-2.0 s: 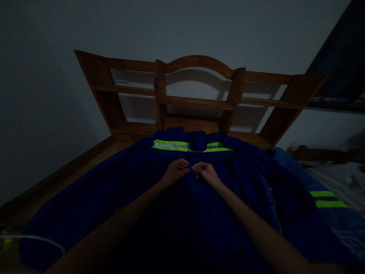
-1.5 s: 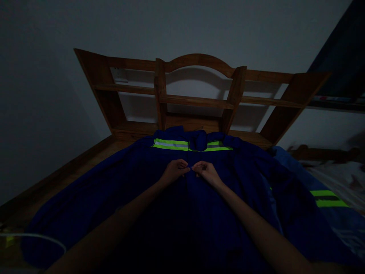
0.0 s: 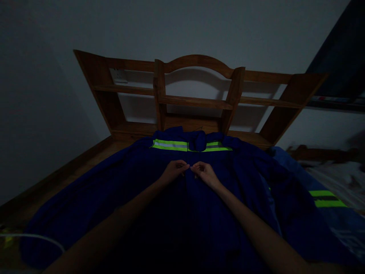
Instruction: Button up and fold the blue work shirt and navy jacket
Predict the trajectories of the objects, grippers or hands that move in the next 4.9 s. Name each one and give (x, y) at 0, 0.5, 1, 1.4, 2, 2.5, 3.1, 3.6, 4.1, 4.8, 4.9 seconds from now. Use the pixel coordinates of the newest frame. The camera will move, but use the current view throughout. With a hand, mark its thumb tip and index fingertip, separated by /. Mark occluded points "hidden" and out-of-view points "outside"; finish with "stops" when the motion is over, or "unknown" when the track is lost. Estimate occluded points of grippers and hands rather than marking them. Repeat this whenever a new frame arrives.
blue work shirt with reflective stripes: (188, 193) (188, 194) (188, 194) (188, 193) (188, 195) (184, 206) (187, 211) (189, 213) (189, 206) stops
left hand: (190, 166)/(189, 168) (188, 165)/(188, 168) (189, 165)/(188, 168) (188, 165)/(188, 168) (186, 164)/(186, 168) (187, 192)/(186, 197) (195, 213)/(197, 205) (211, 248)/(196, 206) (194, 251)/(200, 250) (186, 205)/(188, 207) (190, 203)/(191, 205)
right hand: (191, 168)/(192, 169) (192, 167)/(193, 169) (192, 167)/(193, 169) (192, 167)/(193, 169) (192, 167)/(193, 170) (197, 202)/(192, 198) (203, 223)/(192, 216) (202, 213)/(195, 202) (203, 212)/(196, 202) (202, 210)/(198, 202) (204, 208)/(199, 201)

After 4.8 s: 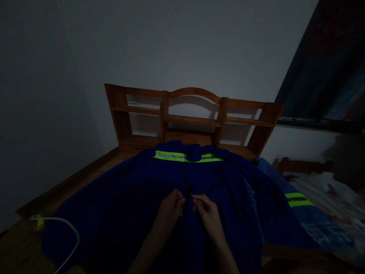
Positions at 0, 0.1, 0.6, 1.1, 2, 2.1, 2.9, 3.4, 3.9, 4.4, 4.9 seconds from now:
left hand: (184, 198)/(185, 200) (187, 197)/(188, 198) (187, 201)/(191, 199) (188, 197)/(190, 202) (186, 201)/(187, 198) (187, 202)/(187, 198) (191, 204)/(189, 199) (187, 203)/(189, 199) (187, 201)/(189, 198) (188, 201)/(186, 198) (186, 259)/(185, 255)
right hand: (196, 200)/(192, 195) (197, 199)/(194, 195) (194, 201)/(193, 200) (192, 201)/(194, 200) (193, 202)/(192, 202) (193, 202)/(192, 202) (195, 200)/(194, 203) (195, 201)/(193, 204) (195, 200)/(194, 204) (196, 199)/(195, 205) (202, 206)/(201, 204)

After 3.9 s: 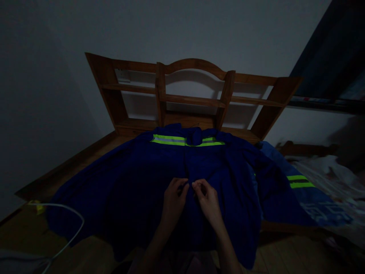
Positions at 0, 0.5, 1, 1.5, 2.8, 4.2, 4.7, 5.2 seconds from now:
left hand: (187, 185)/(189, 182) (188, 184)/(186, 182) (186, 237)/(186, 233) (186, 247)/(189, 237) (184, 241)/(190, 230) (184, 232)/(188, 231) (188, 237)/(189, 233) (188, 236)/(188, 232)
right hand: (195, 184)/(194, 188) (196, 183)/(195, 188) (202, 190)/(201, 188) (197, 256)/(190, 242) (204, 241)/(198, 231) (196, 235)/(194, 237) (196, 235)/(195, 238) (196, 237)/(194, 242)

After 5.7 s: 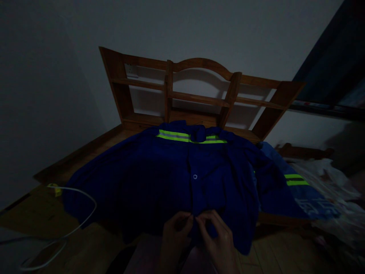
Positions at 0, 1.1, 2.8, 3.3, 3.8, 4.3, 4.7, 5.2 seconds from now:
blue work shirt with reflective stripes: (190, 177) (190, 177) (188, 167) (189, 169) (191, 167) stops
left hand: (194, 217)/(194, 219) (193, 219)/(192, 217) (143, 142)/(136, 136) (188, 175)/(185, 170) (188, 169)/(193, 169) (197, 179)/(196, 177) (195, 175)/(192, 176) (194, 179)/(191, 177)

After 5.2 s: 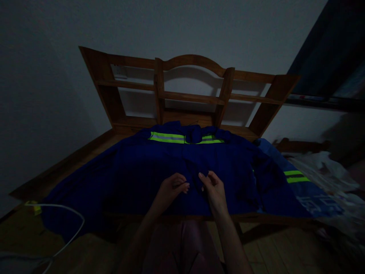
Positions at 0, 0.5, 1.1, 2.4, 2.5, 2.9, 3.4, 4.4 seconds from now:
right hand: (202, 176)/(205, 177) (194, 182)/(194, 180) (193, 184)/(190, 181) (191, 184)/(192, 183) stops

